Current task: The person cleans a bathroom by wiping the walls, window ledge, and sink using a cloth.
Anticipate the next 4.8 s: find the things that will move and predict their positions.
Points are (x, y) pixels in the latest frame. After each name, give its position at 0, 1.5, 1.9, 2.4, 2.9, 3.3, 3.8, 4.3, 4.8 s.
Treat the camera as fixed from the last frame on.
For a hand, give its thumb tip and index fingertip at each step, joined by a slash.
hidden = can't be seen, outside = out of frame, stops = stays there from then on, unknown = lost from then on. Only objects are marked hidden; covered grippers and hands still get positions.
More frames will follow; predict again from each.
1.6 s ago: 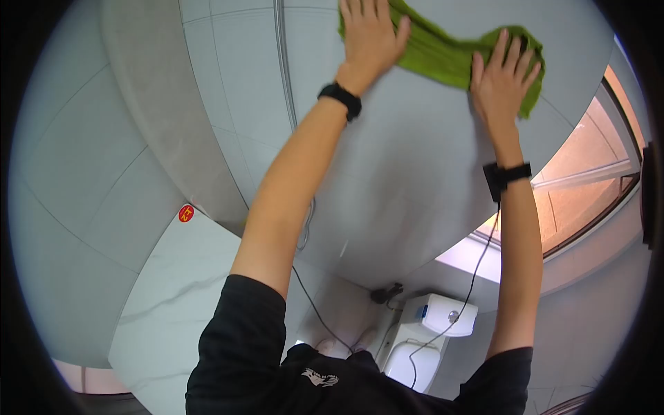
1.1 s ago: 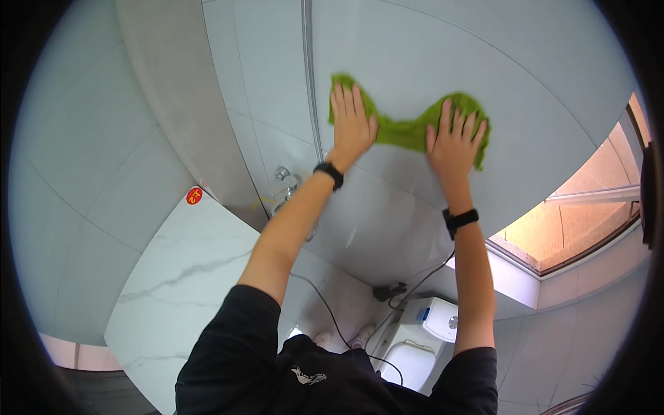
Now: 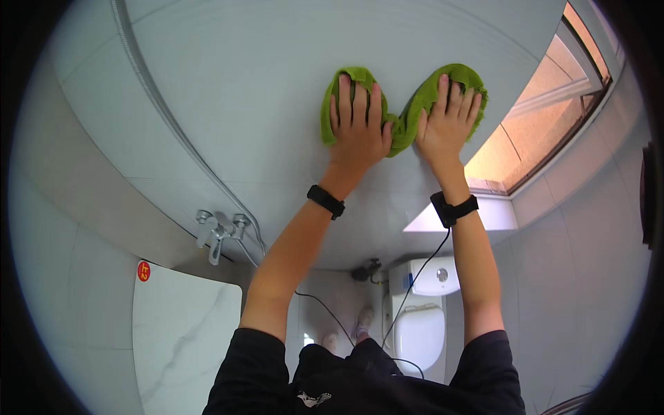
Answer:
green cloth: (403, 129) outside outside outside (496, 373) (489, 362) (490, 374) (492, 385) (497, 366)
left hand: (384, 121)/(375, 84) (453, 398)/(450, 396) outside outside/(461, 413) (467, 357)/(463, 356) (450, 346)/(450, 345) (460, 361)/(463, 356) (454, 389)/(456, 384) (453, 371)/(454, 366)
right hand: (419, 109)/(436, 76) outside outside outside (519, 395)/(523, 395) (521, 373)/(527, 373) (519, 377)/(523, 377) (521, 379)/(524, 375) (534, 359)/(534, 352)

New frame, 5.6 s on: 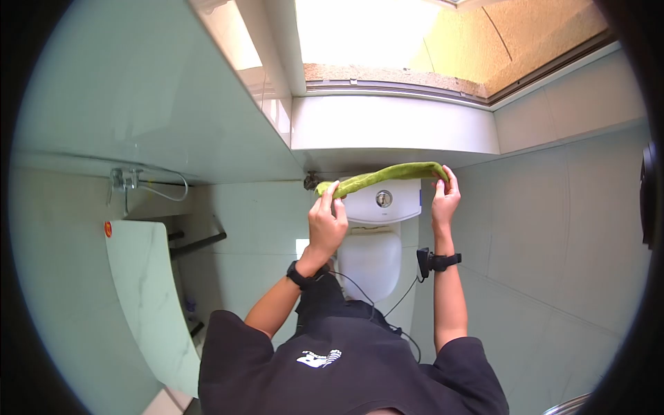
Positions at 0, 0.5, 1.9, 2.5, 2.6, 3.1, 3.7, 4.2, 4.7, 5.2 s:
green cloth: (382, 175) (370, 132) (443, 127) (478, 121) (478, 121) (430, 133) (378, 144) (453, 145) (476, 134) (478, 132)
left hand: (337, 201)/(337, 184) (345, 131)/(332, 111) (438, 133)/(437, 113) (475, 131)/(474, 114) (476, 132)/(475, 115) (422, 136)/(418, 113) (363, 146)/(356, 121) (444, 152)/(447, 129) (473, 140)/(475, 122) (474, 138)/(478, 120)
right hand: (441, 179)/(443, 166) (398, 131)/(413, 117) (448, 122)/(456, 106) (482, 122)/(488, 109) (481, 123)/(488, 109) (441, 135)/(453, 122) (398, 150)/(409, 130) (466, 144)/(480, 135) (481, 131)/(492, 123) (483, 133)/(491, 122)

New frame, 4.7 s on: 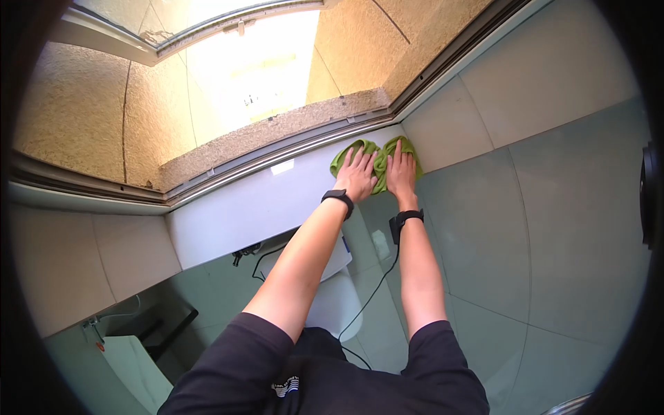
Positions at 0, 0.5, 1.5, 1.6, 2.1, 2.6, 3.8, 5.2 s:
green cloth: (380, 166) (384, 159) (207, 246) (208, 252) (250, 321) outside outside outside
left hand: (376, 178)/(375, 152) (379, 171)/(379, 145) (204, 245)/(181, 226) (205, 254)/(184, 236) (232, 334)/(227, 321) outside outside outside
right hand: (388, 157)/(400, 140) (393, 156)/(399, 137) (213, 249)/(208, 227) (216, 255)/(212, 232) (284, 349)/(277, 340) outside outside outside

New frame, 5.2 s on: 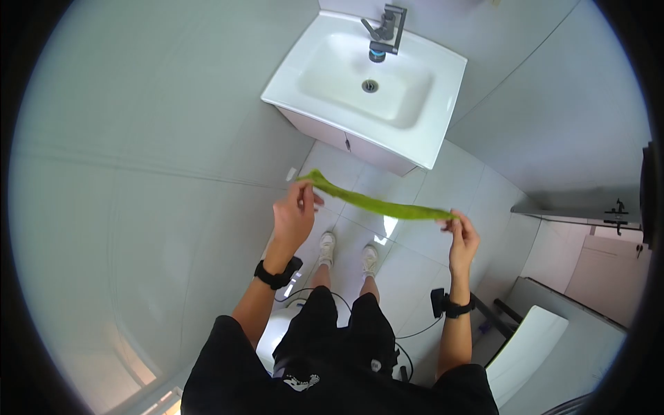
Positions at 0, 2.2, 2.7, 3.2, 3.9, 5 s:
green cloth: (380, 206) hidden hidden hidden (356, 113) (355, 111)

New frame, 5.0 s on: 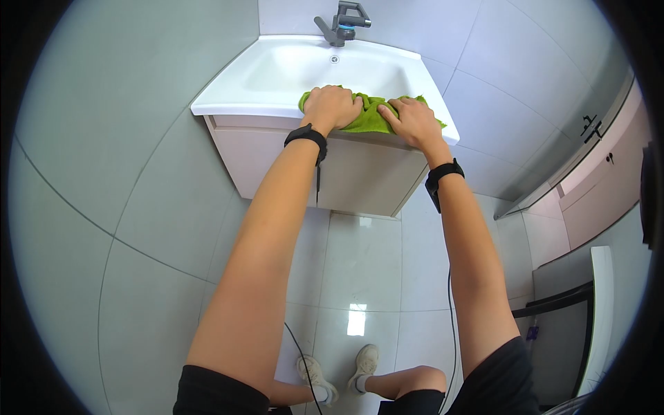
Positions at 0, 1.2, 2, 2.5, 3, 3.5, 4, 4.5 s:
green cloth: (369, 113) (371, 115) (369, 125) (376, 134) (383, 143) stops

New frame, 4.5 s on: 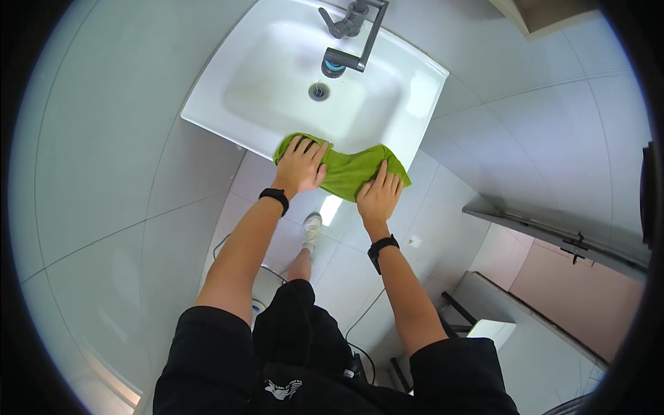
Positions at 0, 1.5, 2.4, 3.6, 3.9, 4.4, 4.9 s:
green cloth: (345, 171) (419, 106) (375, 210) (321, 392) (293, 380) outside outside
left hand: (322, 165)/(327, 143) (426, 129)/(418, 110) (383, 227)/(372, 214) (329, 412)/(325, 414) (309, 405)/(305, 405) outside outside
right hand: (372, 183)/(385, 162) (419, 106)/(419, 82) (403, 208)/(385, 194) (291, 365)/(288, 362) (263, 345)/(265, 340) (269, 414)/(270, 414) outside

